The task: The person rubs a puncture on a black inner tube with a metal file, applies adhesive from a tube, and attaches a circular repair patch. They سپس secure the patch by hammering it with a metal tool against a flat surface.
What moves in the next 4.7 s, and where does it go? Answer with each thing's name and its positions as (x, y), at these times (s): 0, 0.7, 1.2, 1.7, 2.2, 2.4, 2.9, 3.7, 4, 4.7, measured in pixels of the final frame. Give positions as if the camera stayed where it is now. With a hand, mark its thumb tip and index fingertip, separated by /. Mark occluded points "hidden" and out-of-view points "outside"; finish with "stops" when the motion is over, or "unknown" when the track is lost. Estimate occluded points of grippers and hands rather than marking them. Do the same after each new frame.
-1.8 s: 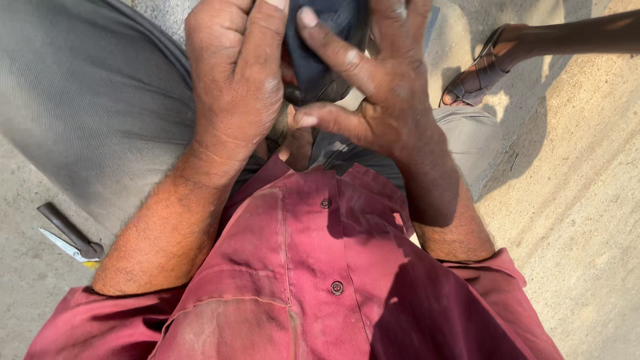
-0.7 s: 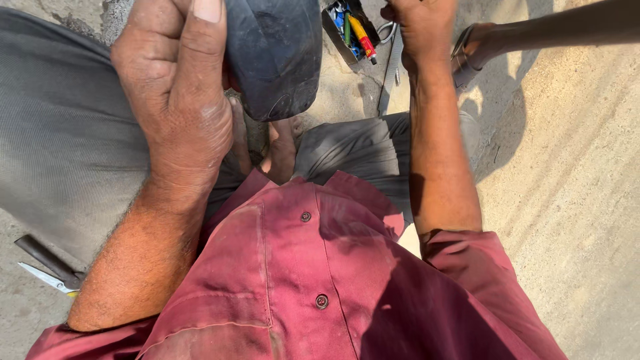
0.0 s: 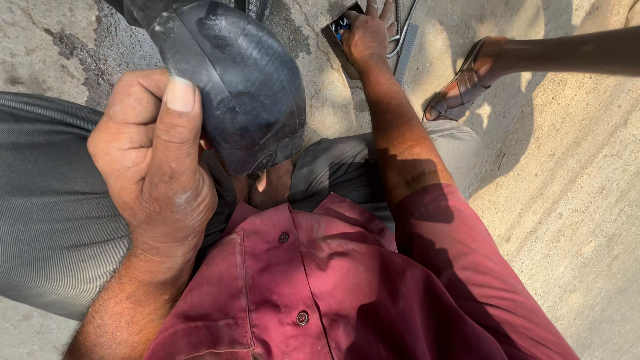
black inner tube: (243, 85) (229, 77) (242, 101) (307, 151) (288, 154) (297, 136) (290, 132) (297, 128) stops
round repair patch: hidden hidden (410, 17) (337, 110) (246, 226) (316, 193) (317, 183) (318, 175) (318, 173) (314, 176)
blue patch backing film: hidden hidden (410, 17) (338, 110) (246, 227) (316, 194) (317, 184) (318, 176) (318, 174) (310, 181)
left hand: (182, 93)/(199, 120) (171, 90)/(192, 112) (97, 113)/(161, 51) (172, 196)/(251, 58) (246, 160)/(266, 127) (281, 157)/(262, 176) (303, 185)/(295, 176) (305, 194)/(302, 189) (306, 196)/(308, 183) (292, 180)/(301, 173)
right hand: (345, 33)/(347, 15) (355, 15)/(357, 9) (411, 17)/(411, 10) (230, 234)/(212, 215) (256, 228)/(241, 213) (322, 195)/(313, 175) (336, 194)/(331, 160) (328, 196)/(336, 166) (328, 188)/(331, 165) (322, 185)/(321, 171)

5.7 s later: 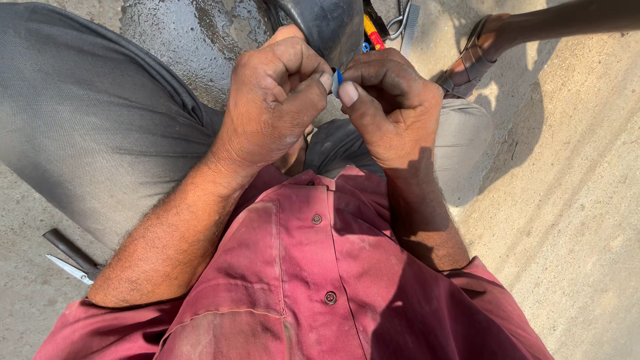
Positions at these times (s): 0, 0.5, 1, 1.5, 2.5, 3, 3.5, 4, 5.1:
black inner tube: (330, 27) (313, 21) (316, 24) (314, 25) (291, 46) (294, 47) (296, 46) (294, 47) (291, 39)
round repair patch: (336, 83) (333, 76) (336, 80) (353, 57) outside outside outside outside (307, 72)
blue patch backing film: (340, 77) (334, 108) stops
left hand: (324, 81)/(319, 89) (312, 79)/(313, 83) (312, 79)/(314, 82) (302, 55)/(301, 76) (234, 17)/(253, 34) (238, 16)/(247, 59) (238, 16)/(248, 59) (235, 20)/(251, 51) (247, 17)/(262, 35)
right hand: (346, 87)/(344, 82) (381, 87)/(390, 96) (353, 88)/(363, 86) (363, 58)/(379, 58) (390, 8)/outside (395, 11)/(389, 5) (396, 15)/(389, 7) (395, 9)/(390, 6) (329, 81)/(327, 65)

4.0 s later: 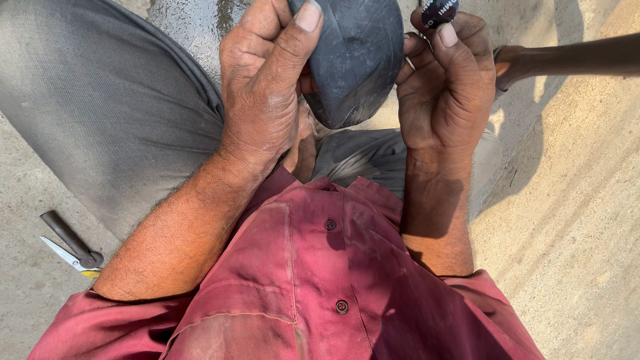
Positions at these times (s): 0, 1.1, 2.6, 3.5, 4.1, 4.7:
black inner tube: (357, 58) (356, 50) (356, 52) (355, 50) (323, 75) (370, 35)
round repair patch: (439, 11) (365, 84) (356, 73) (359, 61) (371, 55) (382, 50)
metal rod tool with round head: (71, 238) (71, 238) (71, 238) (71, 238) (86, 214) (92, 205)
left hand: (308, 24)/(311, 56) (318, 23)/(325, 41) (323, 26)/(334, 33) (328, 25)/(341, 20) outside (93, 216)/(87, 220)
right hand: (450, 33)/(446, 30) (387, 96)/(385, 80) (374, 82)/(377, 72) (368, 65)/(394, 47) (411, 70)/(412, 41) (397, 53)/(403, 18)

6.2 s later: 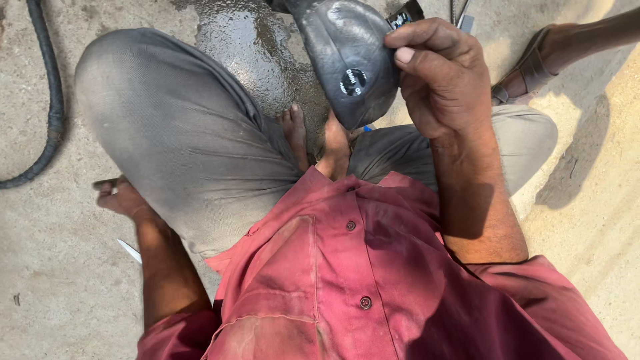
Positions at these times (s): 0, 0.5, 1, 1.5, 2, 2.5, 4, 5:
black inner tube: (348, 58) (325, 22) (368, 40) (367, 19) (363, 17) (343, 29) (350, 24) (352, 36)
round repair patch: (353, 82) (325, 61) (358, 64) (363, 29) (365, 48) (346, 49) (344, 67) (343, 69)
metal rod tool with round head: (108, 185) (443, 40) (469, 64) (561, 65) (543, 62) (398, 110) (431, 97) (438, 106)
left hand: (90, 162)/(77, 162) (393, 117)/(392, 74) outside outside outside outside outside outside/(383, 11)
right hand: (405, 55)/(401, 39) (466, 69)/(401, 41) (489, 32)/(434, 59) (500, 72)/(508, 40) (530, 64)/outside (370, 84)/(377, 89) (452, 52)/(455, 10) (443, 52)/(436, 21)

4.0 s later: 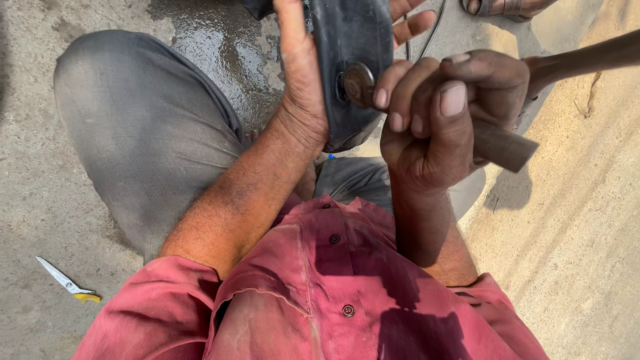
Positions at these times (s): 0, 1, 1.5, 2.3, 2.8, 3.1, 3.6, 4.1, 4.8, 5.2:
black inner tube: (352, 50) (351, 61) (339, 99) (359, 61) (346, 66) (352, 67) (340, 78) (354, 88) (341, 77) (348, 66)
round repair patch: (342, 87) (340, 89) (342, 95) (339, 88) (338, 83) (338, 83) (337, 84) (355, 92) (341, 84) (344, 88)
metal rod tool with round head: (440, 116) (446, 124) (436, 98) (442, 117) (422, 131) (433, 123) (441, 106) (453, 108) (448, 102) (445, 125)
left hand: outside/(372, 17) outside/(380, 45) outside/(380, 45) (298, 3)/(374, 36) (299, 2)/(372, 36) outside/(380, 39) (278, 3)/(369, 27) (296, 7)/(377, 48) outside/(371, 26) outside/(374, 21)
right hand: (461, 81)/(464, 49) (452, 81)/(450, 56) (446, 80)/(436, 60) (439, 88)/(430, 60) (427, 92)/(423, 68) (443, 82)/(437, 54) (434, 99)/(432, 77) (442, 62)/(438, 45) (449, 75)/(450, 45) (448, 83)/(451, 58)

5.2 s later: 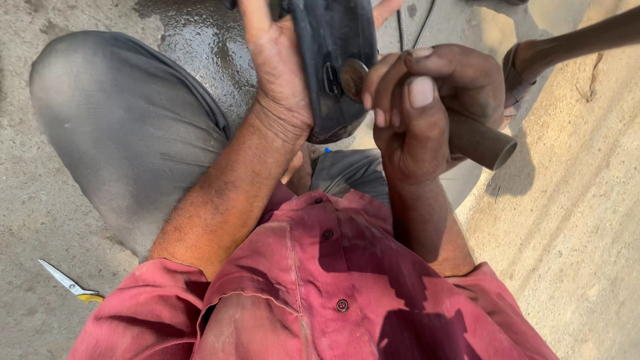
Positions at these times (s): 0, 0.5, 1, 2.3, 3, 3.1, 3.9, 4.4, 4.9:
black inner tube: (335, 55) (326, 65) (335, 74) (328, 85) (325, 44) (333, 37) (334, 61) (349, 74) (340, 45)
round repair patch: (332, 78) (326, 69) (330, 76) (334, 77) (330, 64) (329, 62) (333, 63) (349, 55) (335, 72)
metal rod tool with round head: (430, 118) (430, 91) (429, 85) (415, 67) (415, 90) (425, 92) (438, 88) (496, 51) (439, 95)
left hand: outside/(359, 4) outside/(351, 13) outside/(341, 22) outside/(333, 22) outside outside/(343, 2) outside outside/(337, 14) outside/(333, 4)
right hand: (431, 72)/(433, 44) (431, 83)/(430, 54) (419, 72)/(414, 43) (422, 36)/(405, 24) (431, 24)/(418, 19) (441, 36)/(428, 26) (460, 35)/(445, 27) (433, 45)/(428, 35) (435, 66)/(428, 41)

